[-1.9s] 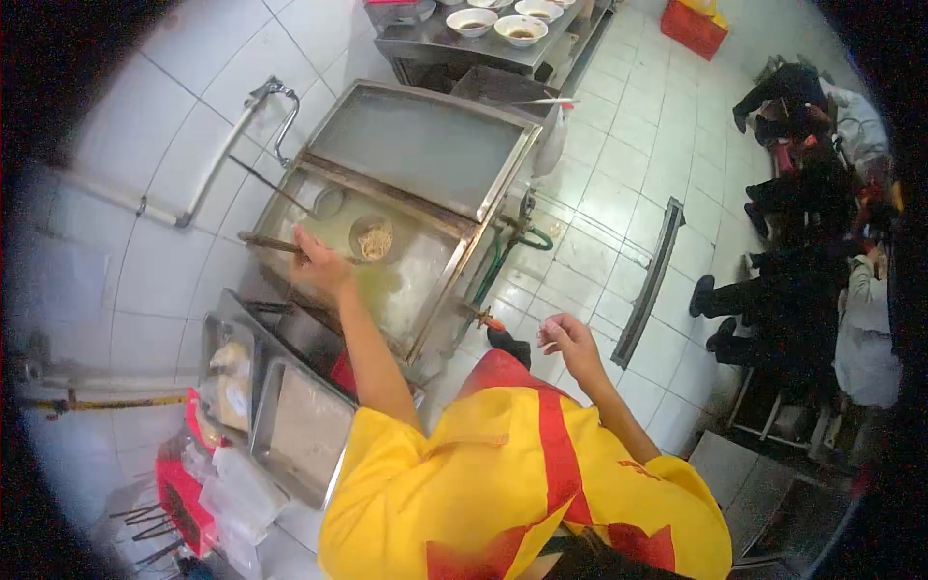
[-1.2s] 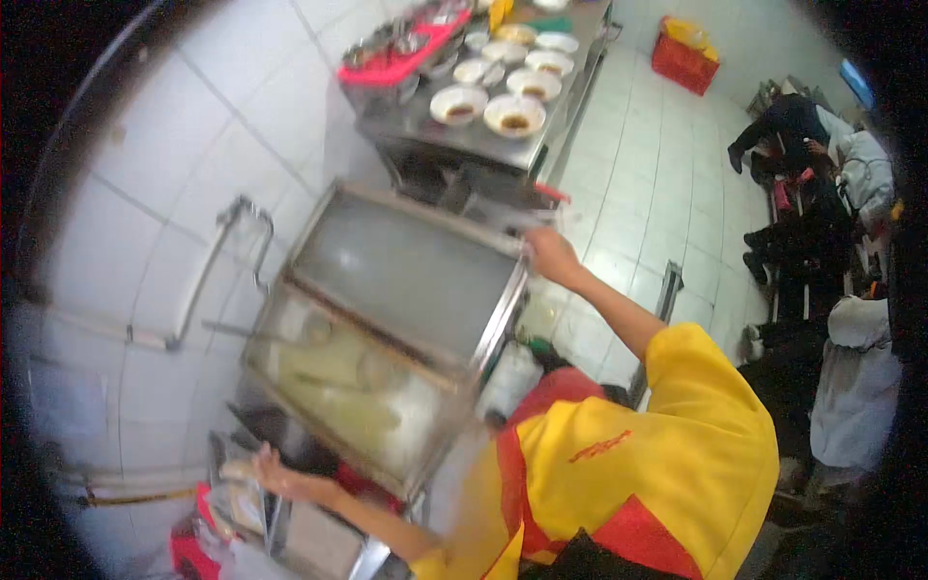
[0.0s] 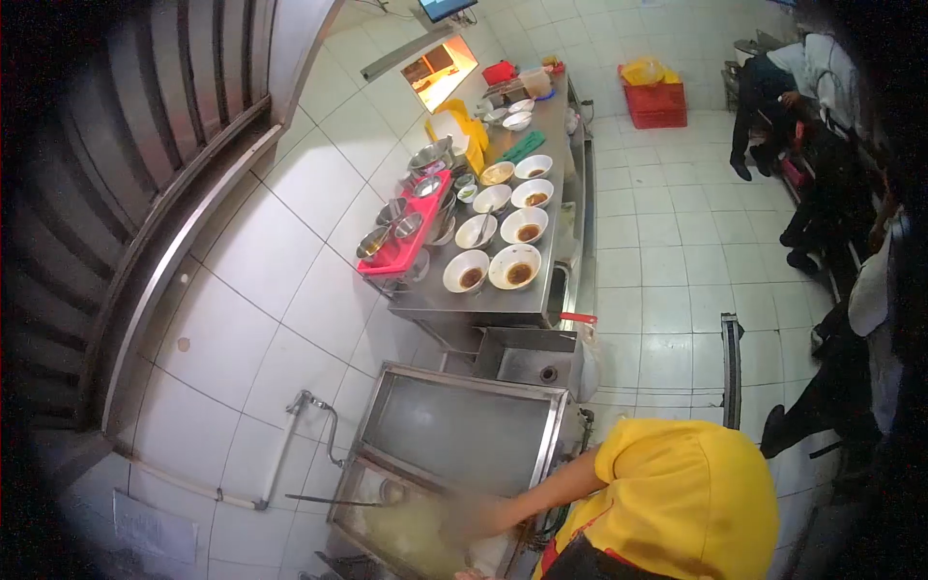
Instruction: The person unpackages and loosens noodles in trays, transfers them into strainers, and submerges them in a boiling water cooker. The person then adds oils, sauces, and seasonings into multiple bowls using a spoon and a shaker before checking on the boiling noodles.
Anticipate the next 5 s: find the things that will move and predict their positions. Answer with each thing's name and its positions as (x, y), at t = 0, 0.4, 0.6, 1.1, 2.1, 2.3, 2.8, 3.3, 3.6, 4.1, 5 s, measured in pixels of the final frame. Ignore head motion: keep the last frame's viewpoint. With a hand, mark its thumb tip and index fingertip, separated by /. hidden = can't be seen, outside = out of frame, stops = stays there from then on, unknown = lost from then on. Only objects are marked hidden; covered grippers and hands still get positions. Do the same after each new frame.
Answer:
metal tongs: hidden hidden hidden hidden (448, 548) (446, 558) (450, 552) (465, 531) (522, 432) hidden hidden
left hand: (455, 557)/(449, 553) (464, 565)/(457, 562) (465, 567)/(458, 565) (466, 574)/(460, 574) outside outside outside (420, 559)/(442, 554) outside/(375, 570) outside unknown
right hand: (463, 526)/(454, 524) (467, 527)/(465, 524) (464, 522)/(464, 517) (468, 524)/(466, 519) (482, 524)/(486, 521) (487, 529)/(489, 527) (495, 528)/(491, 526) (515, 504)/(510, 502) (546, 405)/(531, 405) (463, 494)/(457, 487) outside

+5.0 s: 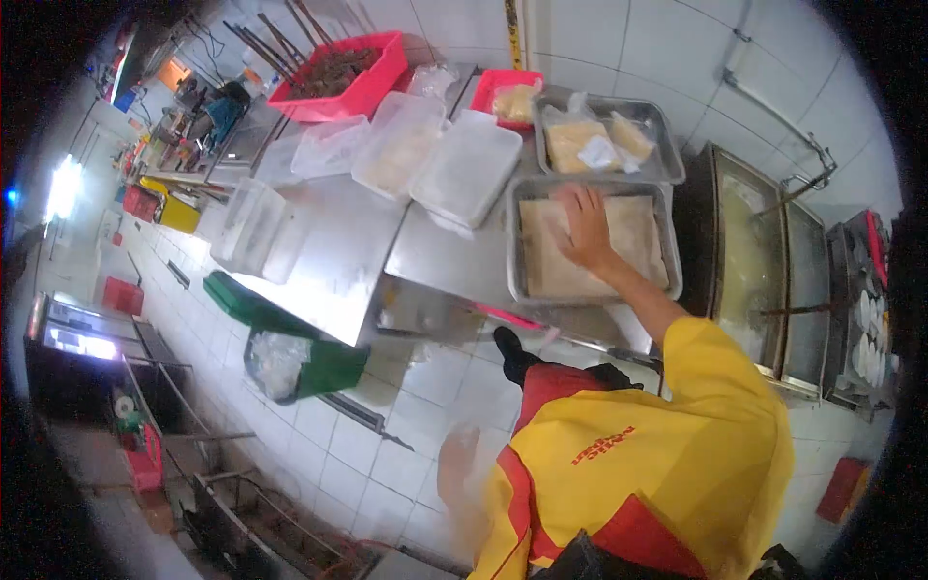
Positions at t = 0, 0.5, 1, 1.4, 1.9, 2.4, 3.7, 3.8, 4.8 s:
clear plastic bag of noodles: (515, 101) (515, 87) (493, 89) (497, 91) (509, 188) (556, 278) (515, 101) (513, 100) (505, 94)
left hand: (478, 427)/(467, 418) (411, 349)/(408, 345) (407, 305)/(404, 298) (393, 335)/(393, 327) (462, 207)/(474, 196) (553, 239)/(561, 249) (457, 221)/(467, 216) (459, 225)/(469, 223) (498, 253)/(501, 245)
right hand: (550, 210)/(555, 188) (495, 89)/(497, 90) (483, 93)/(483, 85) (500, 72)/(505, 70) (561, 146)/(555, 137) (593, 272)/(578, 262) (521, 96)/(525, 100) (532, 114)/(539, 113) (574, 235)/(590, 222)

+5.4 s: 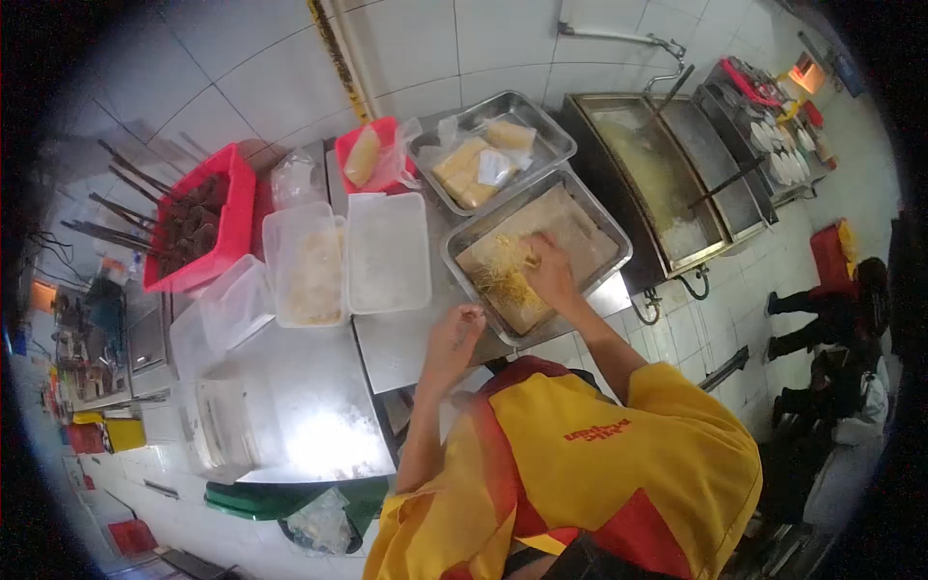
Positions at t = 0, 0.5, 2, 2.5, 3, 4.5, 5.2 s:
long-handled mesh noodle strainer: hidden hidden hidden hidden (177, 208) (326, 292) (339, 291)
portion of yellow noodles: (509, 268) (516, 255) (500, 252) (510, 223) (522, 248) (535, 229) (525, 246)
left hand: (481, 314)/(479, 307) (488, 294)/(485, 284) (216, 251)/(211, 235) (124, 205)/(119, 202) unknown
right hand: (528, 262)/(526, 240) (538, 240)/(530, 210) (545, 258)/(545, 240) (551, 241)/(554, 217) (542, 275)/(547, 242) (556, 201)/(555, 185) (557, 230)/(549, 215)

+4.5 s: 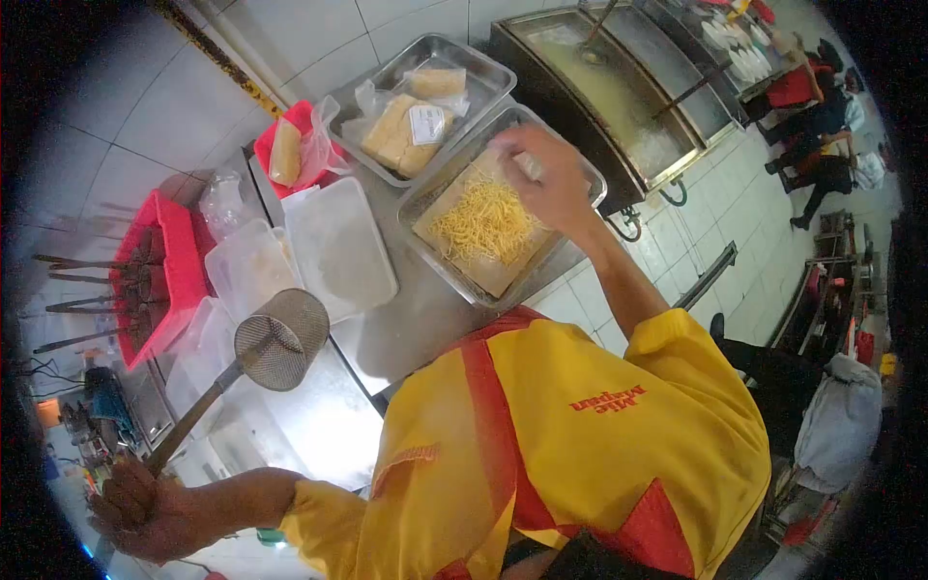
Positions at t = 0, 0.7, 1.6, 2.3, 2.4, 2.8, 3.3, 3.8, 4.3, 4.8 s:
long-handled mesh noodle strainer: (278, 341) (288, 343) (309, 352) (365, 375) (379, 367) (423, 351) (471, 299) (450, 322) (443, 314) (476, 344)
portion of yellow noodles: (484, 220) (481, 222) (483, 235) (487, 234) (492, 234) (493, 237) (488, 176) (453, 327) (446, 314) (477, 346)
left hand: (98, 513)/(94, 479) (93, 483)/(114, 487) (109, 496)/(139, 507) (102, 385)/(142, 387) (101, 390)/(142, 388) (147, 252)/(200, 274) (424, 78)/(412, 125) (328, 138)/(345, 190) (334, 171)/(356, 194) (405, 196)/(399, 235)
right hand: (504, 159)/(499, 140) (513, 185)/(501, 169) (476, 226)/(473, 193) (504, 239)/(478, 207) (521, 242)/(493, 202) (498, 246)/(481, 216) (475, 203)/(465, 125) (501, 194)/(490, 181) (537, 177)/(498, 162) (516, 137)/(458, 152)

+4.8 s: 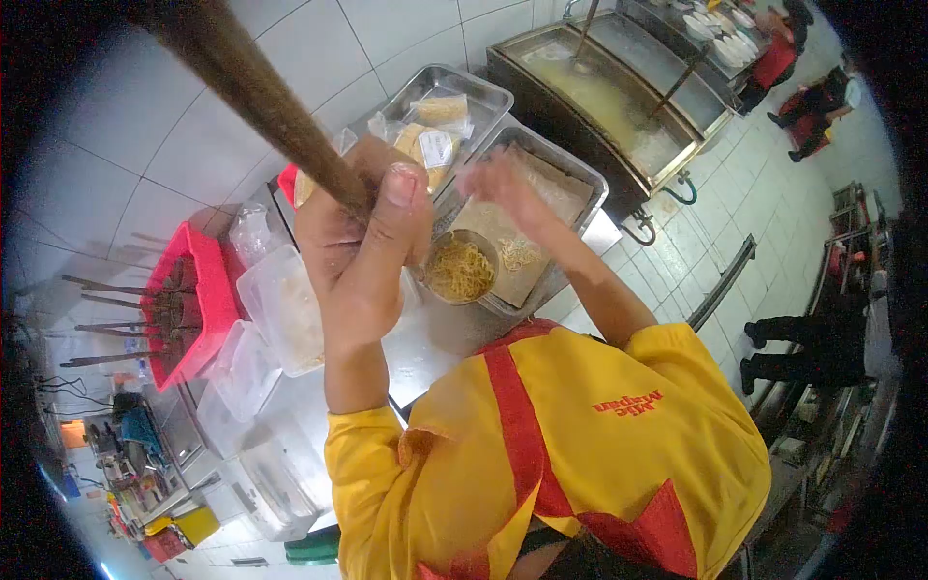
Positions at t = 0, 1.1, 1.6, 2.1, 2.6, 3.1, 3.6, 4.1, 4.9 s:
long-handled mesh noodle strainer: (458, 268) (414, 295) (409, 301) (486, 279) (687, 235) (655, 98) (593, 101) (611, 93) (619, 98)
metal tongs: hidden hidden hidden hidden hidden hidden (735, 83) (709, 88) (622, 88)
portion of yellow noodles: (460, 270) (402, 292) (371, 304) (545, 263) (797, 230) (727, 90) (653, 78) (668, 66) (662, 74)
left hand: (394, 155)/(397, 192) (262, 262)/(269, 282) (261, 301)/(271, 307) (388, 249)/(389, 271) (805, 166)/(774, 195) (705, 48)/(700, 72) (625, 47)/(629, 63) (637, 20)/(642, 37) (691, 42)/(684, 58)
right hand: (510, 145)/(462, 165) (493, 262)/(469, 242) (508, 257)/(502, 246) (545, 228)/(541, 225) (717, 269)/(720, 250) (758, 213)/(757, 206) (759, 129)/(757, 128) (714, 99)/(715, 102) (638, 69)/(635, 65)

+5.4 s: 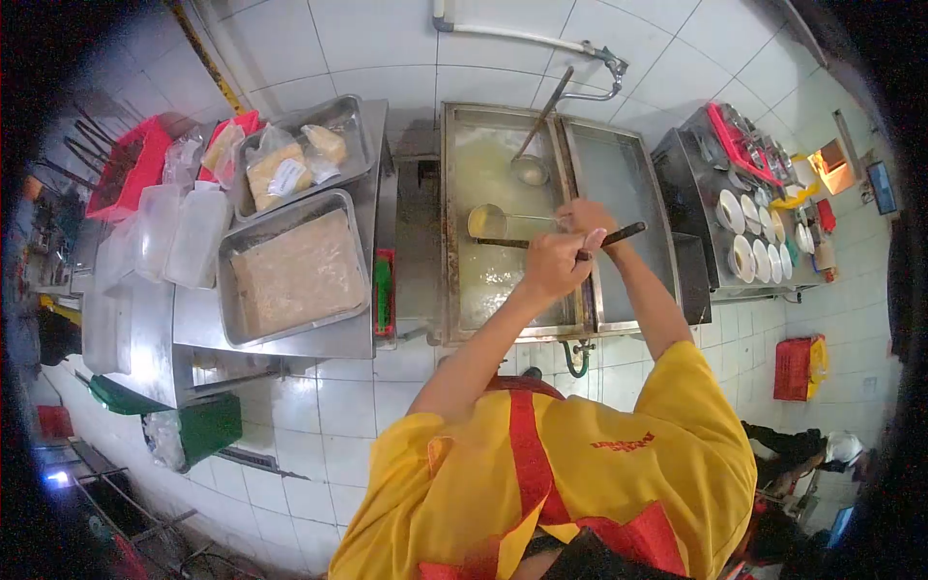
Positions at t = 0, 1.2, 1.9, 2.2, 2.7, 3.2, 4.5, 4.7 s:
long-handled mesh noodle strainer: (487, 225) hidden (510, 226) (510, 226) hidden hidden hidden hidden
metal tongs: (534, 217) (517, 219) (707, 312) (696, 286) hidden hidden (626, 319) (626, 319)
left hand: (603, 234)/(579, 251) (585, 180)/(569, 191) (594, 352)/(557, 336) (680, 367)/(678, 344) (745, 410)/(745, 402) (762, 352)/(757, 356) (699, 344)/(688, 348) (692, 345)/(683, 353)
right hand: (555, 230)/(562, 224) (559, 227)/(563, 223) (717, 343)/(718, 335) (709, 329)/(711, 315) (714, 396)/(702, 389) (797, 362)/(787, 351) (759, 337)/(753, 339) (763, 332)/(755, 335)

